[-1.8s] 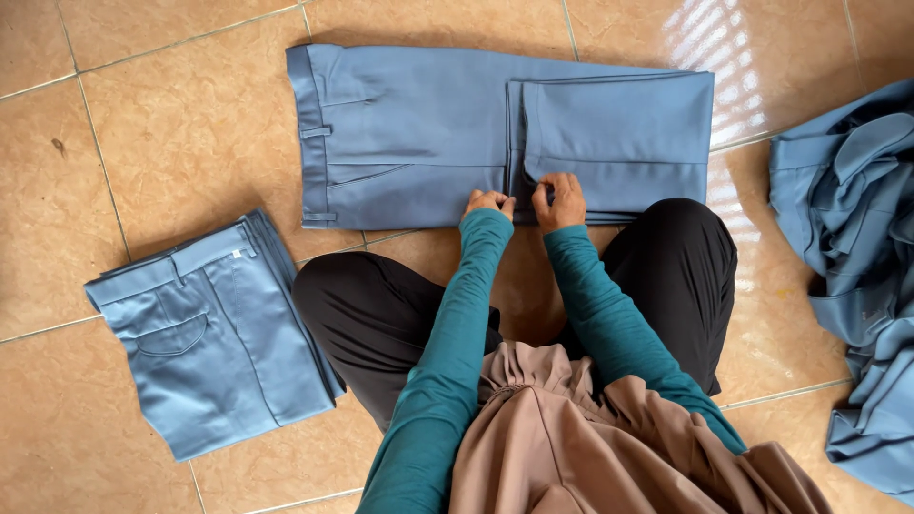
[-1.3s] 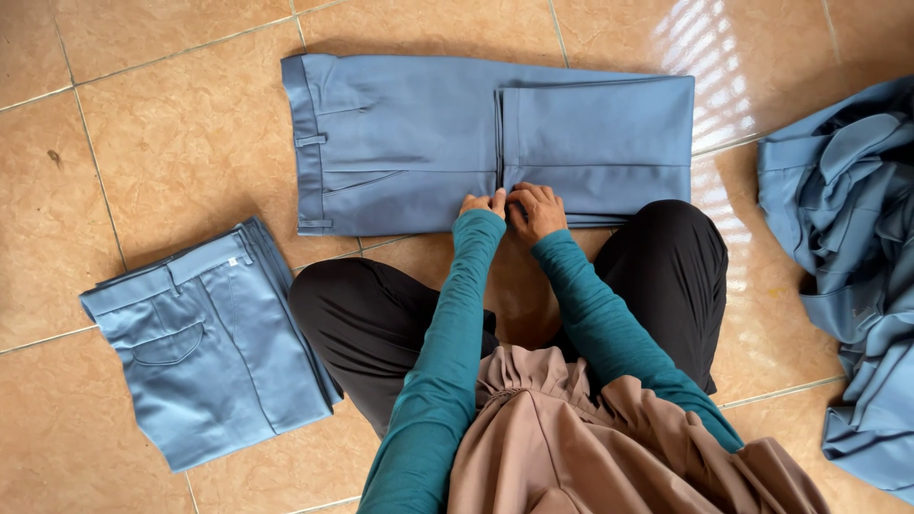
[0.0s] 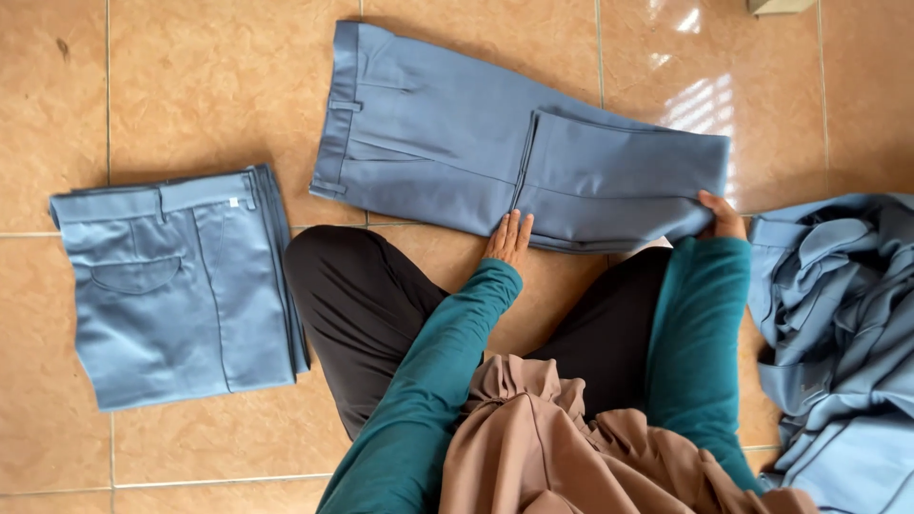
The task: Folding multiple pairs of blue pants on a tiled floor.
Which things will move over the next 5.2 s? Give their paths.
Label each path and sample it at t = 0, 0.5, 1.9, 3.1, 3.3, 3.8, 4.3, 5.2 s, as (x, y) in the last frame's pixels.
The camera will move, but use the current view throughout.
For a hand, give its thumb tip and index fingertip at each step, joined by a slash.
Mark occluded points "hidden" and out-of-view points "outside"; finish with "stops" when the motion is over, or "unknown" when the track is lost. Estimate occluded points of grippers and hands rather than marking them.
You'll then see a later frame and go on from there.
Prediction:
blue pants: (514, 150) (541, 172) (502, 164) (507, 179) (505, 173) (514, 159) (524, 158) (514, 174)
left hand: (518, 247)/(531, 217) (572, 280)/(554, 244) (447, 221)/(421, 176) (478, 210)/(476, 179) (490, 196)/(485, 169) (497, 185)/(491, 157) (492, 199)/(481, 178) (499, 197)/(493, 172)
right hand: (697, 192)/(702, 180) (653, 171)/(670, 138) (534, 216)/(552, 188) (473, 207)/(477, 178) (551, 158)/(565, 130) (512, 157)/(516, 124) (463, 164)/(451, 137) (583, 156)/(608, 137)

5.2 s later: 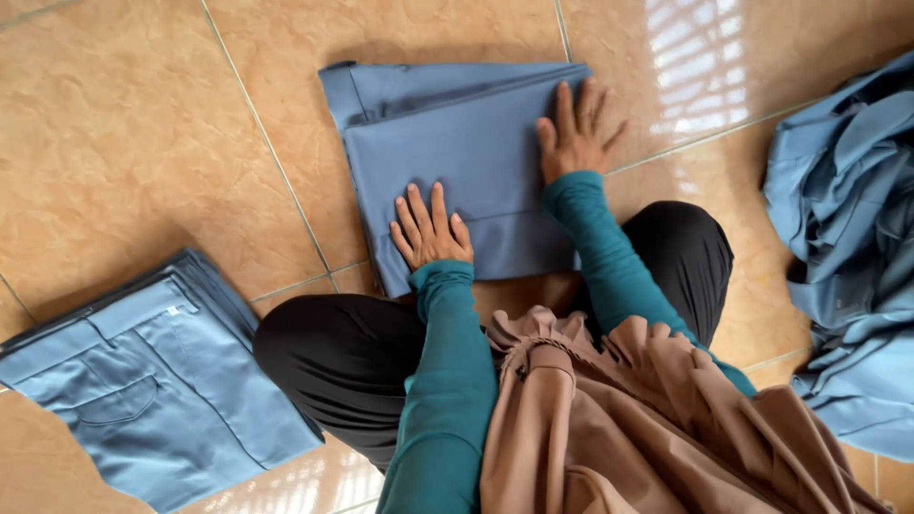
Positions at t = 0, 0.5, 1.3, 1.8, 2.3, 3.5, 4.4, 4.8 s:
blue pants: (463, 174) (462, 170) (462, 171) (454, 165) (459, 162) (437, 151) (460, 142) (459, 148)
left hand: (453, 215)/(435, 187) (450, 218)/(432, 187) (513, 232)/(513, 201) (389, 214)/(362, 189) (386, 216)/(340, 213) (367, 228)/(333, 198) (377, 223)/(369, 223) (377, 225)/(365, 229)
right hand: (541, 121)/(567, 85) (512, 204)/(525, 170) (512, 204)/(523, 168) (503, 205)/(516, 168) (494, 291)/(506, 216) (516, 214)/(540, 172) (556, 199)/(565, 191) (556, 197)/(564, 193)

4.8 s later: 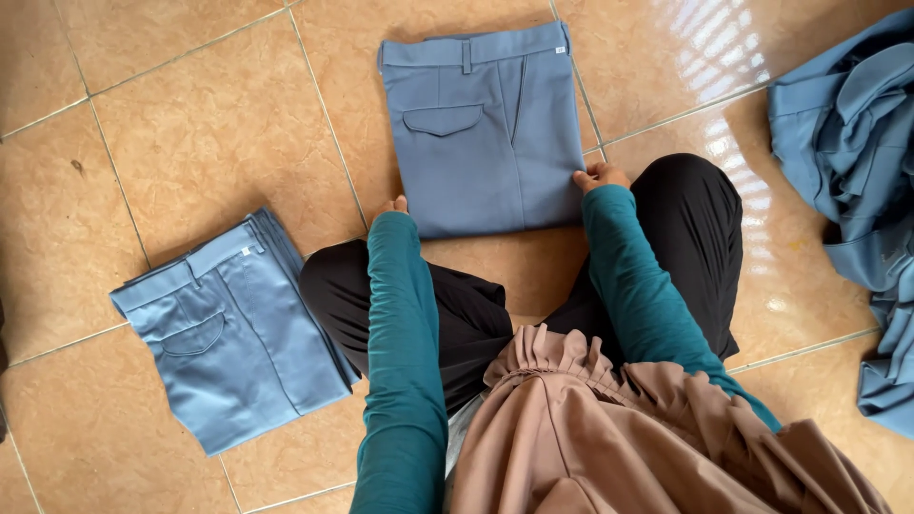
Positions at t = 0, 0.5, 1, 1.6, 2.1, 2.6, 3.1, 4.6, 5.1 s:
blue pants: (486, 133) (485, 133) (490, 131) (495, 129) (495, 129) (495, 129) (495, 129) (512, 135) (355, 152)
left hand: (413, 190)/(405, 203) (417, 191)/(405, 198) (416, 189)/(409, 196) (552, 173)/(547, 137) (445, 166)/(426, 139) (418, 222)/(411, 224) (429, 228)/(408, 233) (456, 156)/(431, 166) (282, 157)/(250, 163)
right hand: (574, 173)/(583, 173) (577, 143)/(582, 147) (586, 139)/(581, 115) (565, 134)/(585, 109) (567, 133)/(586, 107) (566, 133)/(586, 110) (571, 132)/(590, 106) (575, 125)/(597, 118) (400, 135)/(425, 126)

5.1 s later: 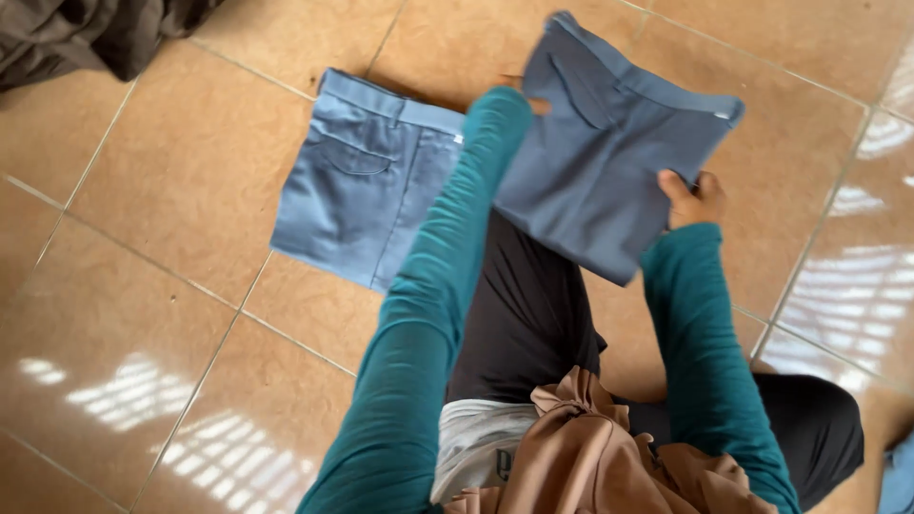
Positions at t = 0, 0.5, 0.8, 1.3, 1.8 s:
blue pants: (607, 150) (389, 181) (390, 182) (381, 177) (381, 177)
left hand: (552, 102)/(516, 81) (344, 175)/(299, 162) (340, 180)/(301, 169) (433, 188)/(407, 163) (439, 197)/(413, 171)
right hand: (664, 173)/(680, 184) (438, 205)/(458, 201) (438, 217)/(460, 209) (444, 191)/(437, 152) (441, 196)/(443, 161)

